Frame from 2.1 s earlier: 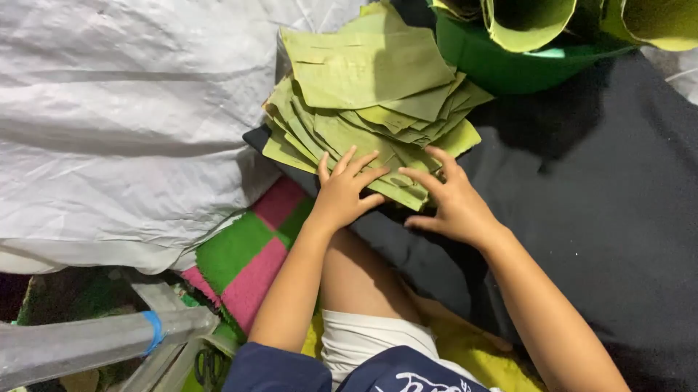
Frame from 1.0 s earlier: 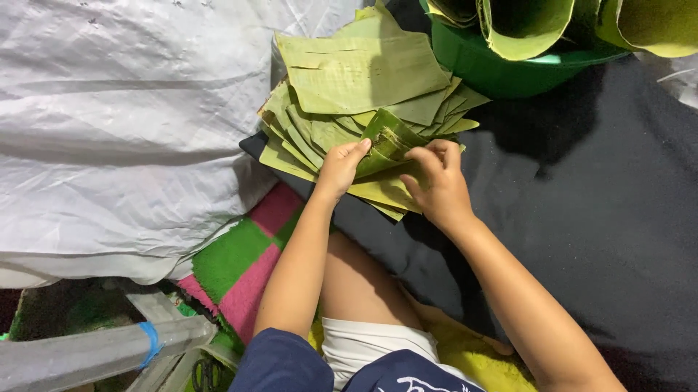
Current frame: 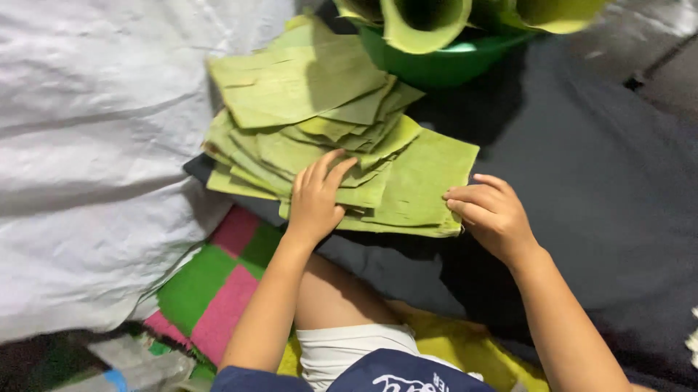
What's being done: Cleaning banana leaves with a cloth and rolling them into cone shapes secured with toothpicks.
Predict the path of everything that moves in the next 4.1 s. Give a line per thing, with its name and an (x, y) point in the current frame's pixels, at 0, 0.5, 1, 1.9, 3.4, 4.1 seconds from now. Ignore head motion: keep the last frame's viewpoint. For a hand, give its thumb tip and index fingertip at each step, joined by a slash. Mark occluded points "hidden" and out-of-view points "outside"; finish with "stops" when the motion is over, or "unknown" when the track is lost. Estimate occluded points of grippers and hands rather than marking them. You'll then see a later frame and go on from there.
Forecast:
large banana leaf piece: (420, 185) (449, 194) (566, 220) (679, 222) (679, 222) (622, 230)
checkered cloth: (693, 343) (693, 343) (693, 343) (609, 184) outside outside
left hand: (328, 201)/(354, 158) (415, 236)/(421, 202) (466, 221)/(477, 202) (489, 214)/(495, 190) (494, 248)/(516, 211) (498, 167)/(491, 124)
right hand: (454, 206)/(449, 206) (464, 221)/(461, 225) (669, 267)/(672, 277) (578, 199)/(594, 195) outside outside

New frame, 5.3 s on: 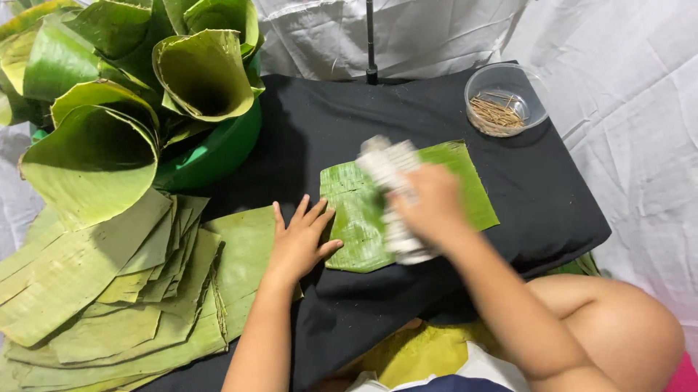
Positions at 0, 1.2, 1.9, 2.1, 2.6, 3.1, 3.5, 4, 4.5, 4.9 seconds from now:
large banana leaf piece: (393, 205) (393, 205) (392, 196) (393, 186) (421, 207) (389, 187) (393, 202) (384, 205) (409, 223) (401, 225)
checkered cloth: (395, 194) (399, 196) (534, 183) stops
left hand: (342, 244)/(331, 214) (336, 246)/(326, 216) (357, 263)/(362, 234) (343, 230)/(353, 220) (338, 220)/(320, 192) (345, 225)/(342, 219) (363, 234)/(355, 221) (383, 243)/(387, 204) (403, 270)/(402, 222) (382, 224)/(399, 248)
right hand: (396, 199)/(406, 182) (391, 212)/(383, 183) (454, 235)/(442, 204) (458, 227)/(444, 205) (462, 134)/(464, 127) (470, 134)/(471, 124) (421, 184)/(429, 179) (416, 236)/(411, 239) (445, 205)/(418, 198) (400, 259)/(399, 171)

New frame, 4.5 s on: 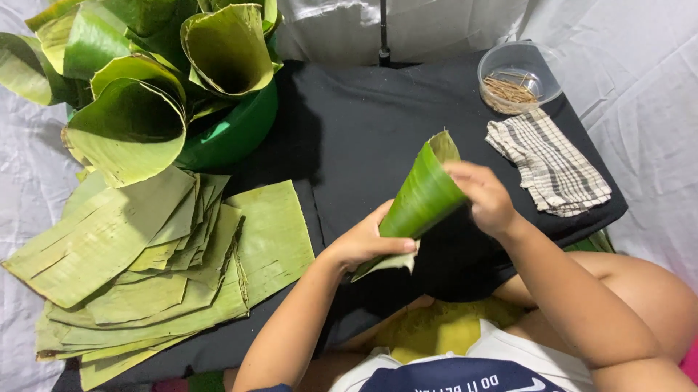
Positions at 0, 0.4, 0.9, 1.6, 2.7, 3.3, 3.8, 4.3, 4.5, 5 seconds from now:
large banana leaf piece: (420, 201) (412, 203) (423, 203) (438, 69) (440, 70) (449, 65) stops
wooden toothpick: hidden hidden hidden hidden (501, 66) (498, 73) (481, 87) (480, 81) (483, 80) (474, 93)
left hand: (414, 247)/(413, 203) (393, 203)/(410, 228) (392, 216)/(404, 218) (419, 107)/(444, 113) (457, 112)/(453, 102) (470, 103)/(460, 96) (468, 102)/(459, 95) (468, 102)/(458, 94) (469, 101)/(458, 93) (469, 111)/(466, 102)
right hand: (456, 184)/(429, 179) (411, 236)/(411, 149) (426, 225)/(420, 152) (533, 95)/(526, 91) (512, 70)/(506, 65) (509, 73)/(508, 62) (495, 77)/(498, 63) (488, 86)/(487, 80) (499, 72)/(488, 75) (489, 81)/(478, 89)

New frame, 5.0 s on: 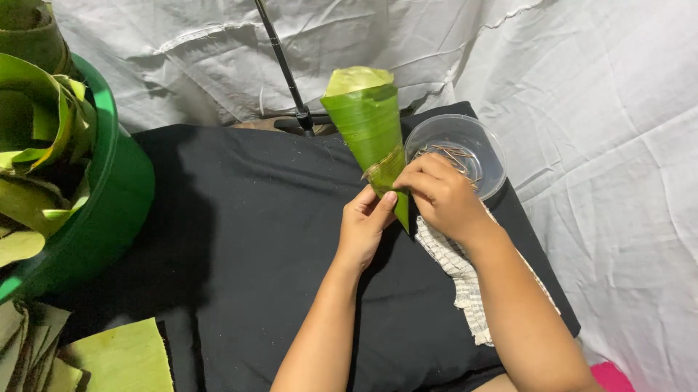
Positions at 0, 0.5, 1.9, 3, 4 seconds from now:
large banana leaf piece: (370, 135) (377, 134) (370, 125) (308, 263) outside
wooden toothpick: (393, 188) (405, 176) (372, 184) hidden hidden
left hand: (394, 195)/(393, 179) (390, 196)/(391, 174) (372, 191)/(372, 168) (250, 235)/(275, 227) unknown
right hand: (411, 175)/(398, 185) (414, 167)/(429, 147) (428, 154)/(441, 134) (286, 361)/(310, 298) outside

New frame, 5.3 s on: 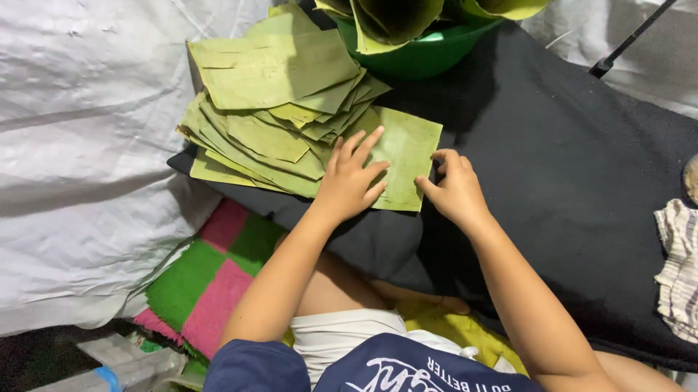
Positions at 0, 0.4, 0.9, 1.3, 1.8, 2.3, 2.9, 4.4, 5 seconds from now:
small banana leaf piece: (401, 158) (401, 158) (528, 170) (606, 194) (606, 194) (606, 194) (606, 194) (606, 194) (625, 183)
checkered cloth: (678, 272) (678, 272) (678, 272) (678, 272) (696, 264) (527, 173) (608, 213) (652, 245) (690, 264)
left hand: (383, 182)/(386, 166) (381, 180)/(381, 150) (409, 184)/(405, 151) (504, 203)/(507, 177) (511, 203)/(504, 172) (480, 202)/(499, 168) (497, 203)/(497, 163) (492, 201)/(491, 161) (499, 218)/(516, 194)
right hand: (421, 179)/(438, 156) (414, 178)/(407, 162) (601, 201)/(603, 174) (688, 251)/(690, 239) (683, 262)/(694, 251) (526, 165)/(544, 141) (603, 211)/(615, 186) (676, 241)/(659, 218) (669, 232)/(658, 222)

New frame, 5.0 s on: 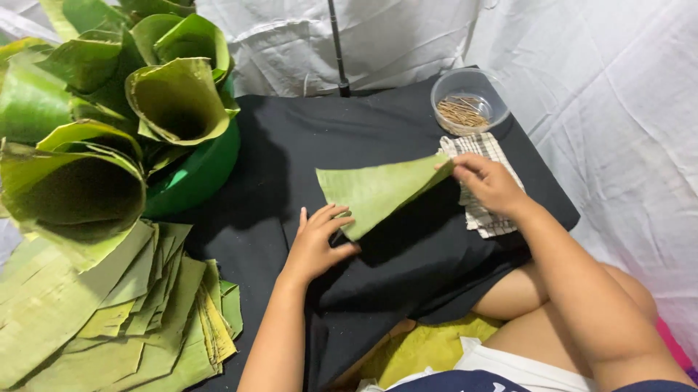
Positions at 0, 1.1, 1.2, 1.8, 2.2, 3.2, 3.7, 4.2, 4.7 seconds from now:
small banana leaf piece: (380, 192) (359, 201) (359, 201) (359, 201) (359, 201) (368, 196) (370, 224) (380, 217) (372, 224)
checkered cloth: (482, 183) (392, 194) (341, 217) (398, 181) (378, 209) (504, 195) stops
left hand: (357, 250)/(353, 221) (332, 248)/(327, 220) (330, 248)/(324, 222) (344, 262)/(326, 225) (341, 269)/(321, 227) (339, 224)/(350, 209) (340, 225)/(343, 204) (325, 215)/(323, 195) (353, 244)/(350, 193)
right hand: (455, 172)/(445, 169) (392, 182)/(392, 167) (330, 213)/(327, 193) (373, 179)/(368, 158) (347, 213)/(343, 182) (432, 175)/(444, 162) (419, 167)/(410, 166) (399, 226)/(396, 220) (392, 239)/(385, 240)

